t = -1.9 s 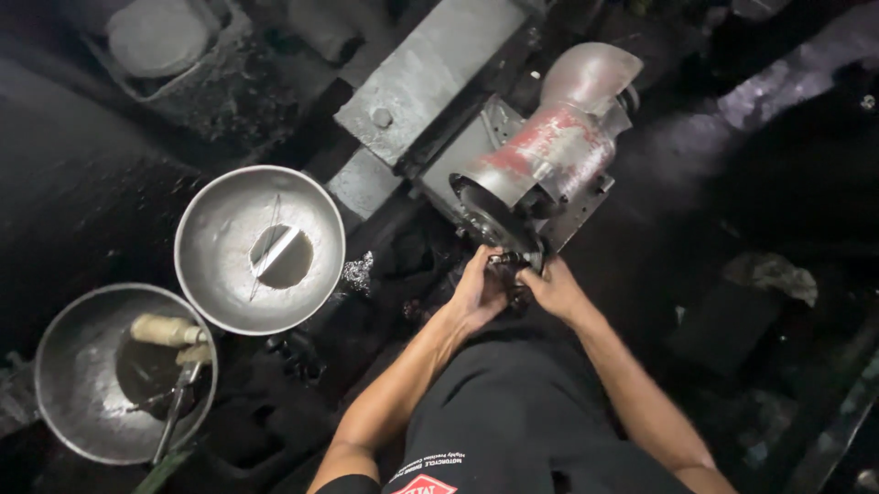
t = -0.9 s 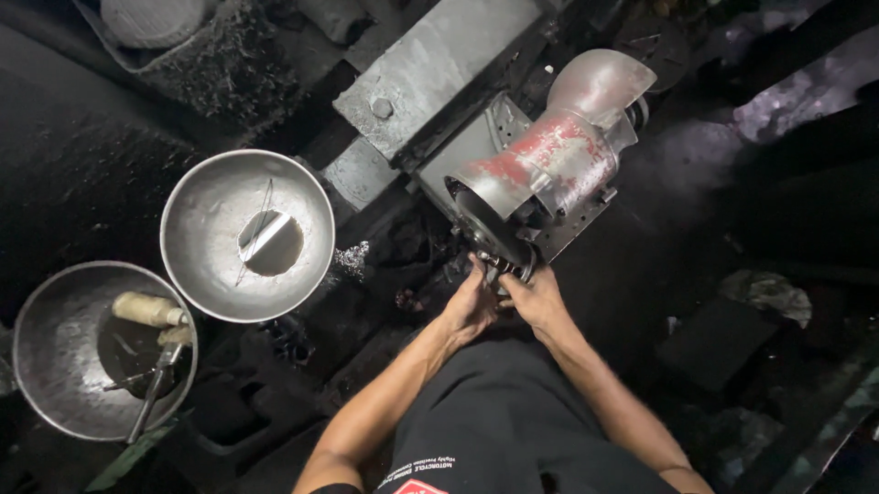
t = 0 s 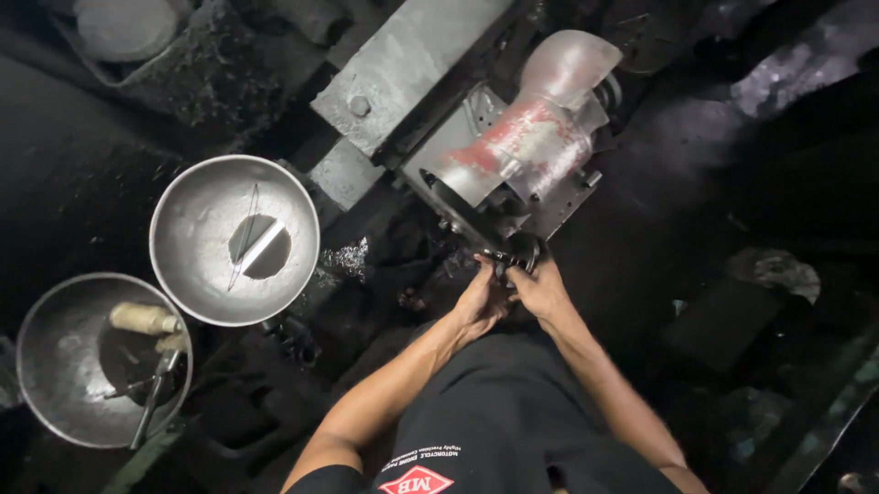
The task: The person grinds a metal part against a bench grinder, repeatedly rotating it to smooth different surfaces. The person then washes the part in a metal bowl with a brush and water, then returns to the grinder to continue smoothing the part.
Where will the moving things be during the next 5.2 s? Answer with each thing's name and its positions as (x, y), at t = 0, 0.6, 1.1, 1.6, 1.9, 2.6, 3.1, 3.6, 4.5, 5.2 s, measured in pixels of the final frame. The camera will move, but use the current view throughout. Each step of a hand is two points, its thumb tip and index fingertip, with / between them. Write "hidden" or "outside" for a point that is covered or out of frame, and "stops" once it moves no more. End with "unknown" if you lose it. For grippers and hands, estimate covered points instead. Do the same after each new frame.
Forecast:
round metal part with shaft: (516, 257) (521, 270) (491, 249) (515, 261) (529, 282) (493, 256) (514, 252) (522, 280) (509, 257) (490, 256)
left hand: (485, 259)/(513, 261) (498, 263)/(523, 269) (448, 246)/(493, 246) (483, 263)/(508, 265) (503, 287)/(526, 275) (454, 250)/(493, 251) (475, 254)/(512, 253) (488, 278)/(515, 262) (478, 256)/(505, 261) (458, 254)/(478, 250)
right hand: (509, 266)/(516, 239) (514, 290)/(513, 267) (482, 263)/(485, 233) (504, 278)/(502, 270) (520, 305)/(558, 260) (492, 268)/(494, 236) (508, 269)/(511, 251) (510, 303)/(524, 256) (498, 273)/(503, 249) (482, 267)/(480, 258)

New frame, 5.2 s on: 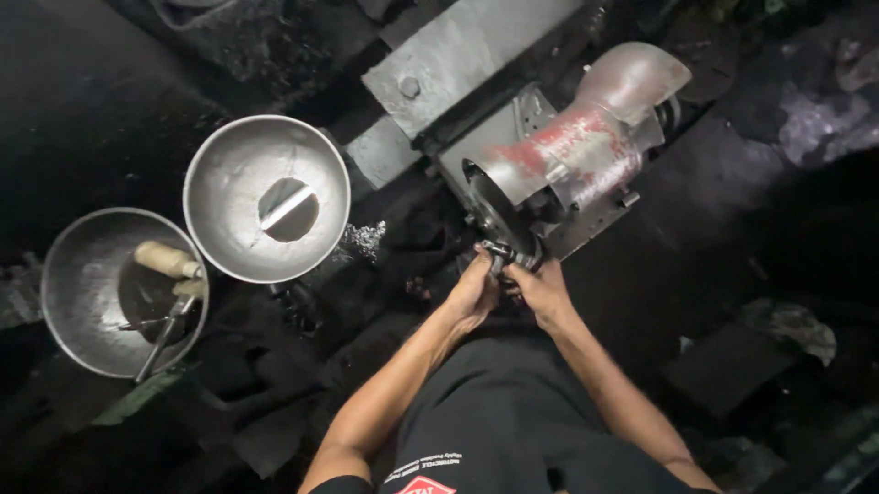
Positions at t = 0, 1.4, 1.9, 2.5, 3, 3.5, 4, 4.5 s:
round metal part with shaft: (516, 257) (515, 257) (559, 286) (515, 253) (556, 283) (511, 252) (532, 253) (521, 256)
left hand: (485, 249)/(505, 249) (488, 249)/(508, 251) (539, 293)/(556, 274) (479, 248)/(506, 255) (531, 279)/(552, 265) (474, 240)/(510, 244) (504, 248)/(533, 250) (509, 254)/(523, 267)
right hand: (507, 267)/(506, 257) (510, 270)/(510, 249) (550, 310)/(584, 278) (505, 269)/(500, 263) (537, 312)/(585, 275) (503, 263)/(509, 245) (522, 275)/(534, 251) (524, 254)/(518, 245)

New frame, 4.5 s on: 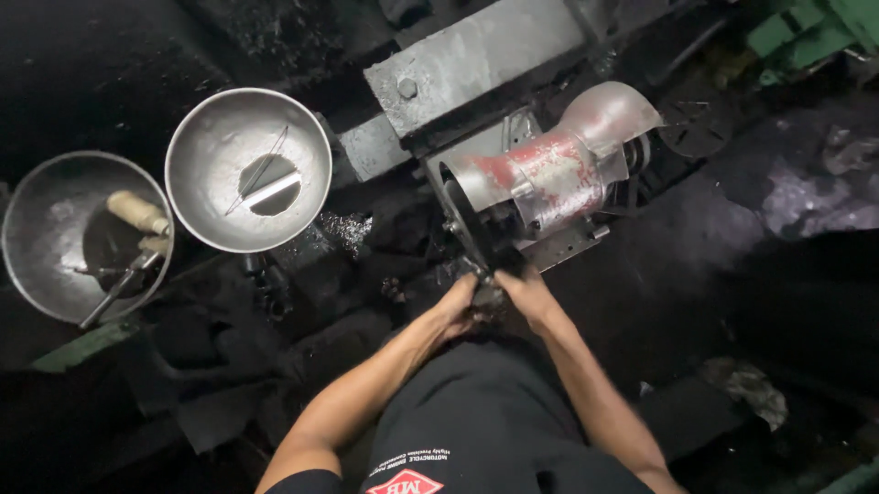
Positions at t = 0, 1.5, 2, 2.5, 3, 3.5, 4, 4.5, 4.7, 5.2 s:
round metal part with shaft: (497, 274) (320, 336) (254, 351) (124, 334) (89, 239) (48, 238) (70, 234) (66, 226) (57, 226) (81, 223)
dark-handled paintbrush: (125, 279) (125, 279) (202, 243) (141, 201) (17, 188) outside outside (41, 250) (30, 220) (15, 171)
left hand: (486, 271)/(497, 286) (293, 321)/(326, 300) (225, 353)/(243, 333) (72, 338)/(113, 305) (35, 236)/(64, 207) outside/(39, 199) (8, 221)/(33, 204) (7, 231)/(36, 196) outside/(7, 187) (15, 216)/(44, 182)
right hand: (499, 273)/(496, 263) (316, 327)/(306, 317) (245, 213)/(220, 204) (164, 182)/(160, 177) (65, 197)/(46, 178) (46, 189)/(23, 180) (31, 169)/(6, 163) (104, 247)/(73, 231) (87, 209)/(68, 202) (74, 174)/(61, 166)

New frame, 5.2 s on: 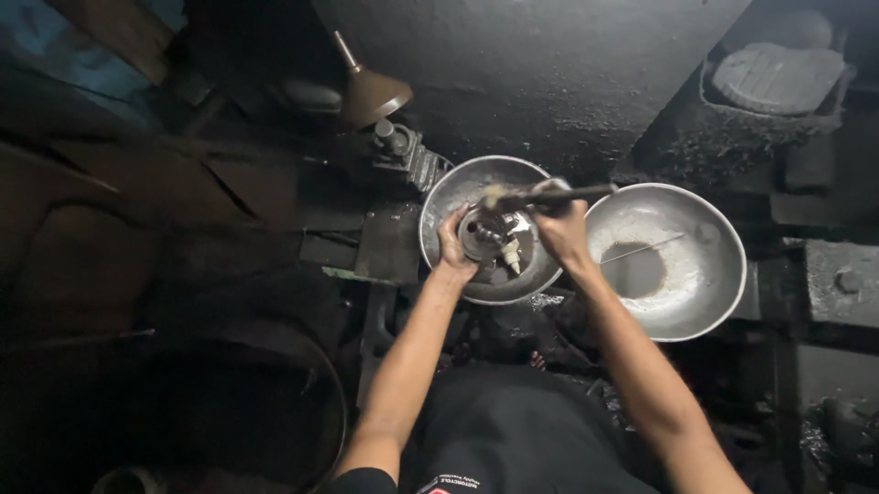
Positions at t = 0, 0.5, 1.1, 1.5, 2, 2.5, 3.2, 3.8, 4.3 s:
round metal part with shaft: (485, 232) (472, 222) (466, 229) (479, 246) (464, 234) (489, 247) (472, 238) (489, 254) (468, 247)
dark-handled paintbrush: (543, 198) (503, 250) (550, 217) (504, 185) (482, 252) (536, 205) (490, 263) (517, 224) (485, 267)
left hand: (462, 203)/(490, 195) (438, 204)/(464, 180) (437, 202)/(475, 192) (452, 213)/(484, 203) (431, 220)/(461, 201) (443, 209)/(487, 205) (436, 216)/(467, 199) (459, 223)/(492, 216) (446, 231)/(473, 215)
right hand: (532, 210)/(532, 201) (484, 255)/(495, 240) (535, 222)/(537, 213) (502, 198)/(498, 181) (475, 278)/(483, 245) (520, 219)/(519, 205) (482, 280)/(475, 261) (522, 239)/(514, 225) (492, 285)/(480, 249)

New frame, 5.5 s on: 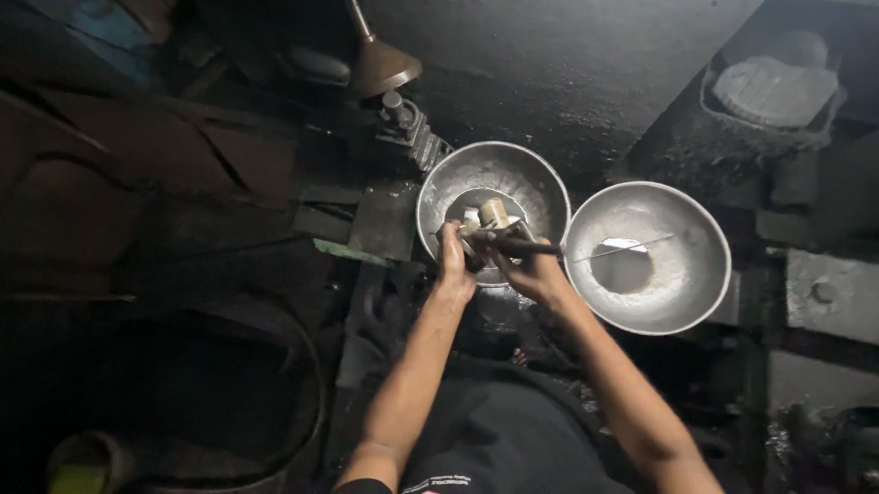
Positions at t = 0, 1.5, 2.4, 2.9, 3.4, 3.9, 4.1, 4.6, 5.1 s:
round metal part with shaft: (470, 247) (502, 281) (575, 275) (495, 221) (578, 79) (507, 199) (571, 129) (518, 208) (616, 123)
dark-handled paintbrush: (508, 244) (498, 229) stops
left hand: (454, 221)/(475, 221) (442, 179)/(427, 161) (433, 218)/(443, 210) (479, 242)/(504, 229) (404, 240)/(407, 219) (387, 291)/(392, 276) (391, 286)/(393, 271) (392, 290)/(393, 276) (402, 295)/(403, 283)
right hand: (497, 250)/(499, 235) (500, 297)/(487, 272) (558, 273)/(557, 266) (504, 211)/(505, 203) (603, 114)/(634, 70) (516, 198)/(522, 180) (592, 139)/(607, 116) (521, 206)/(529, 191) (633, 140)/(646, 129)

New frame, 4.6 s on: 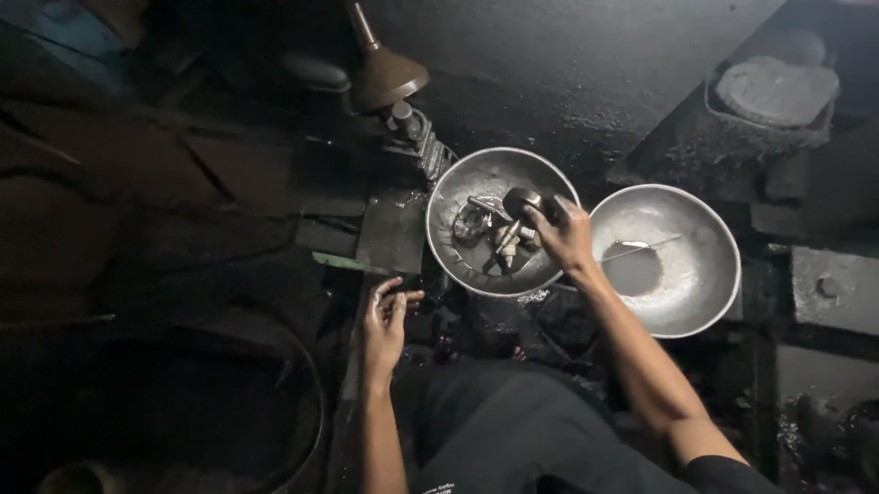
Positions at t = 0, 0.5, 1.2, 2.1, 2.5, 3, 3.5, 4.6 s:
round metal part with shaft: (523, 209) (622, 125) (580, 278) (618, 455) outside outside outside outside
left hand: (401, 294)/(401, 280) (411, 298)/(411, 285) (514, 324)/(533, 311) (625, 459)/(633, 438) outside outside outside outside
right hand: (526, 207)/(534, 192) (638, 141)/(651, 130) (591, 298)/(593, 282) (590, 472)/(610, 449) outside outside outside outside

